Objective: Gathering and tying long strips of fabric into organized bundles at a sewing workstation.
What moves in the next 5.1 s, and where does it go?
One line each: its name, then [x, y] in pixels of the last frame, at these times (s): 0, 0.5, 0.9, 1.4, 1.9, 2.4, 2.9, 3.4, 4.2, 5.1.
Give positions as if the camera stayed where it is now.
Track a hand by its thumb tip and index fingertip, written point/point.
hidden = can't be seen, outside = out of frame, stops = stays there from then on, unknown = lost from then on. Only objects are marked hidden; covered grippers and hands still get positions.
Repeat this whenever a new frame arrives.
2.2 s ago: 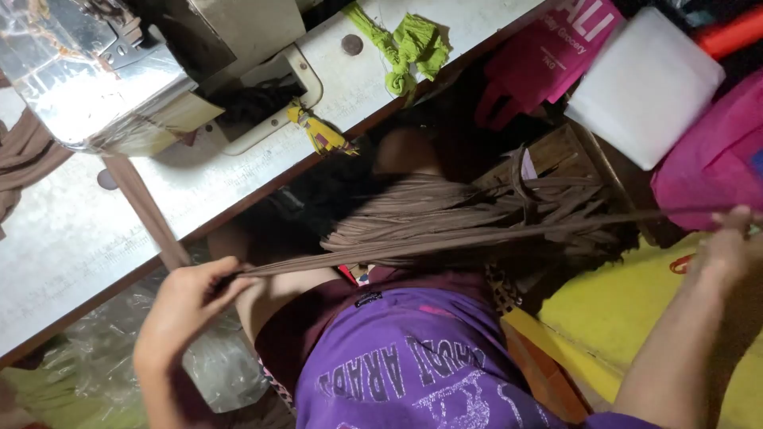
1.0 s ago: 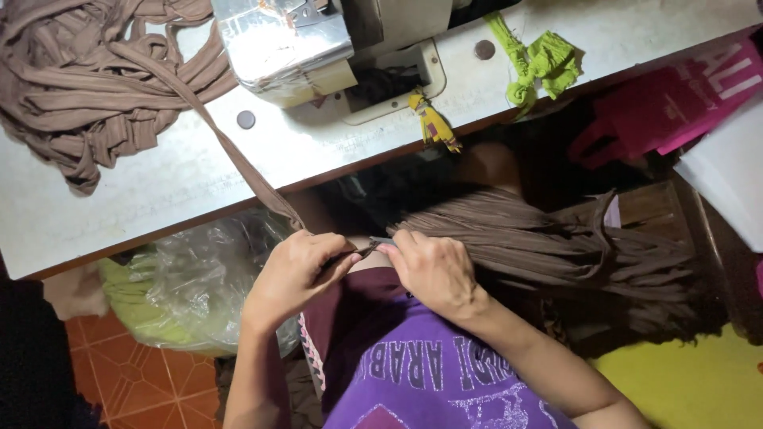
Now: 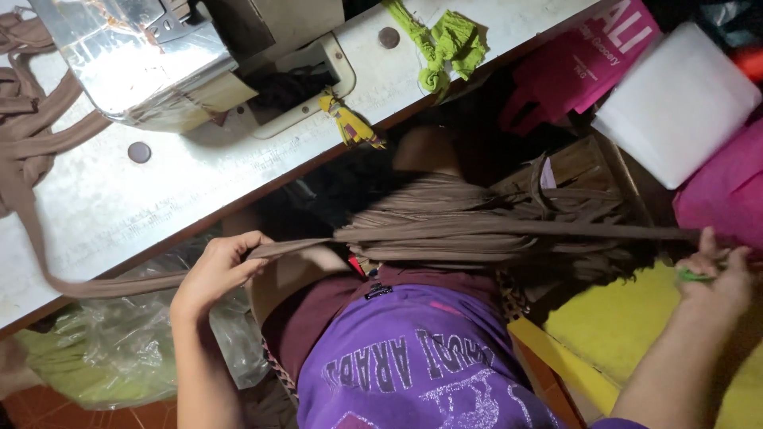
long brown fabric strip: [310, 244] [300, 247] [296, 261] [290, 253] [276, 276] [200, 275] [330, 267] [319, 252] [180, 282] [200, 266]
green-handled thread snips: [695, 274] [583, 198] [611, 227] [645, 260] [355, 257] [370, 262] [659, 227] [673, 243] [342, 262] [355, 268]
left hand: [260, 264]/[274, 260] [241, 271]/[250, 273] [249, 289]/[256, 274] [256, 271]/[250, 284] [260, 287]/[257, 291] [288, 300]/[284, 302] [295, 290]/[286, 286] [273, 257]/[279, 252] [301, 273]/[300, 272] [328, 283]/[327, 278]
right hand: [747, 244]/[731, 247] [566, 183]/[584, 193] [551, 193]/[565, 186] [634, 255]/[666, 259] [348, 267]/[365, 252] [344, 285]/[345, 237] [623, 216]/[623, 225] [648, 242]/[657, 243] [332, 272]/[342, 252] [346, 275]/[362, 267]

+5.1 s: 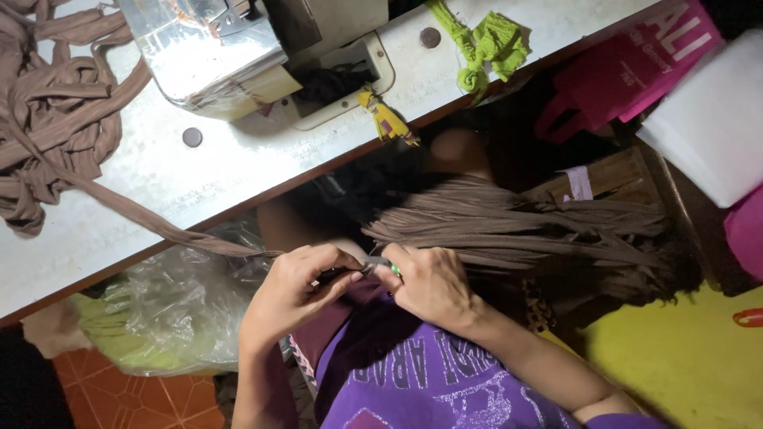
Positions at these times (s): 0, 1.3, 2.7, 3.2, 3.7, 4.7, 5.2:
long brown fabric strip: [244, 250] [353, 247] [270, 235] [391, 261] [323, 251] [291, 257] [290, 258]
green-handled thread snips: [386, 266] [754, 288] [408, 274] hidden hidden [362, 247] [375, 240]
left hand: [362, 277]/[361, 272] [249, 259]/[273, 234] [357, 299]/[350, 297] [319, 280]/[341, 248] [251, 275]/[249, 257] [267, 271]/[271, 265] [276, 270]/[277, 273]
right hand: [377, 271]/[393, 265] [746, 272]/outside [388, 281]/[386, 257] [510, 263]/[503, 257] unknown

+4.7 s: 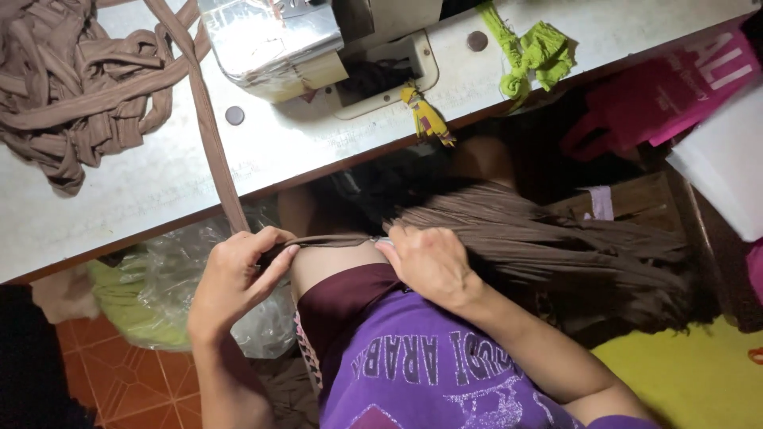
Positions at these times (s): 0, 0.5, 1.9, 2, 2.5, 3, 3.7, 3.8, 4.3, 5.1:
long brown fabric strip: [316, 242] [318, 242] [253, 239] [252, 239] [247, 242] [372, 246] [368, 237] [353, 232] [243, 232] [255, 232]
green-handled thread snips: [384, 241] [398, 235] [552, 236] [562, 236] [391, 239] hidden hidden hidden [400, 246] [388, 248]
left hand: [292, 253]/[296, 248] [303, 252]/[304, 255] [338, 237]/[329, 250] [340, 239]/[335, 248] [343, 259]/[340, 261] [370, 266]/[356, 259] [326, 227]/[329, 233] [330, 229]/[331, 233] [342, 237]/[344, 240] [349, 253]/[345, 252]
right hand: [382, 251]/[403, 249] [388, 244]/[409, 242] [631, 240]/[648, 231] [546, 232]/[557, 220] [384, 248]/[401, 241] [593, 219]/[588, 240] [731, 310]/[730, 327] [722, 294]/[739, 318] [390, 247]/[405, 236] [377, 252]/[395, 249]

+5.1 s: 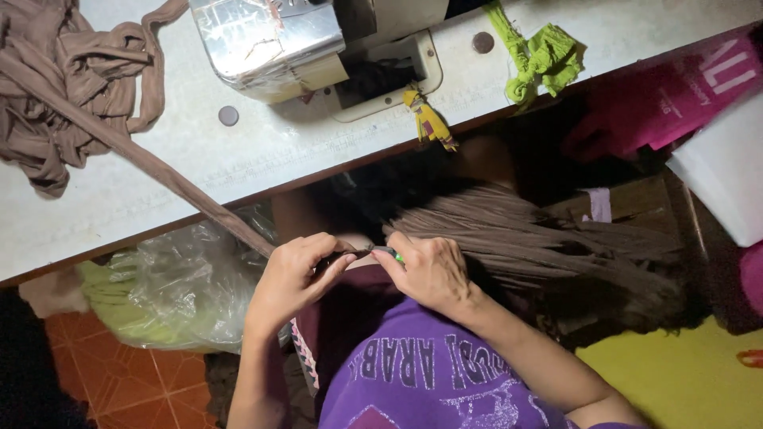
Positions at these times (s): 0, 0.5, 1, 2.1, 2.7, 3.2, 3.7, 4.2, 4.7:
long brown fabric strip: [250, 238] [322, 234] [359, 240] [238, 230] [246, 229] [389, 247] [372, 243] [249, 230] [254, 237]
green-handled thread snips: [389, 253] [470, 271] hidden [377, 239] [383, 247] [596, 247] outside [608, 295] [378, 246]
left hand: [348, 259]/[344, 258] [416, 264]/[415, 282] [311, 241]/[314, 246] [330, 251]/[328, 255] [338, 253]/[333, 257] [386, 260]/[382, 256] [326, 234]/[325, 240] [343, 241]/[342, 239] [331, 241]/[343, 213]
right hand: [378, 257]/[396, 254] [431, 261]/[438, 266] outside [372, 252]/[396, 247] [378, 254]/[401, 252] [562, 240]/[561, 256] [759, 309]/[752, 328] [622, 236]/[631, 232] [365, 252]/[383, 241]

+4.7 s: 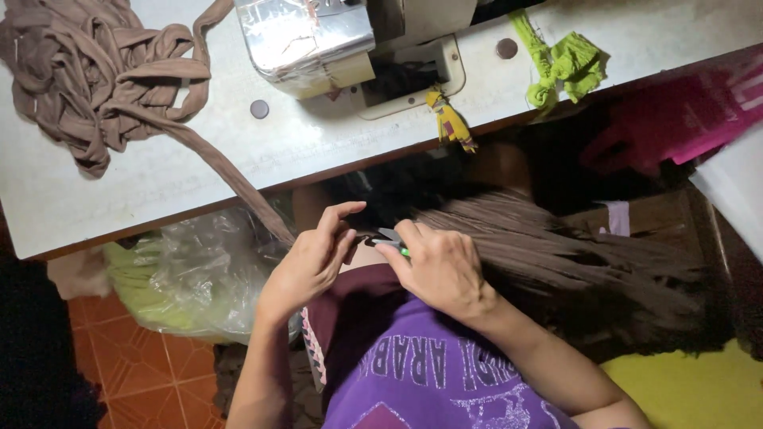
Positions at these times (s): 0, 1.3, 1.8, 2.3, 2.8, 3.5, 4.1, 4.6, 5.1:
long brown fabric strip: [277, 226] [380, 240] [356, 229] [265, 203] [273, 204] [275, 206] [345, 221] [368, 237] [282, 213]
green-handled thread snips: [396, 243] hidden [756, 319] [421, 247] [419, 250] [402, 247] [564, 248] [501, 245] [447, 243]
left hand: [350, 235]/[363, 209] [321, 231]/[324, 227] [327, 226]/[327, 219] [332, 223]/[332, 227] [332, 228]/[333, 232] [334, 232]/[336, 237] [403, 270]/[407, 244] [336, 238]/[334, 234] [355, 229]/[340, 239]

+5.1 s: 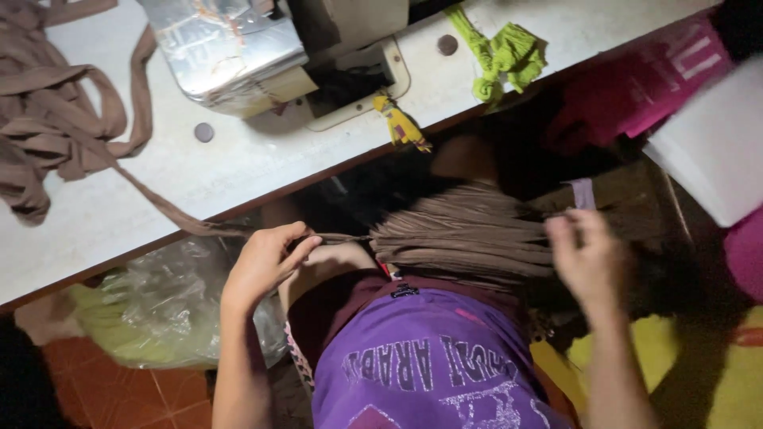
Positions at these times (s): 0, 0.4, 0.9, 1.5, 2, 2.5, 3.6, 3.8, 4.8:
long brown fabric strip: [238, 232] [235, 236] [302, 238] [322, 248] [350, 240] [371, 278] [219, 254] [215, 254] [357, 256]
green-handled thread snips: [411, 242] [373, 245] [420, 281] [762, 290] outside hidden [356, 256] [360, 256] hidden
left hand: [318, 240]/[304, 251] [307, 251]/[300, 259] [377, 298]/[371, 294] [367, 295]/[391, 267] [534, 338]/[560, 253] [306, 290]/[313, 281] [327, 263]/[321, 258] [325, 265]/[320, 264] [317, 257]/[311, 259]
right hand: [558, 224]/[573, 217] [372, 257]/[392, 255] [393, 291]/[394, 271] [728, 273]/[733, 280] [741, 337]/[716, 333] unknown

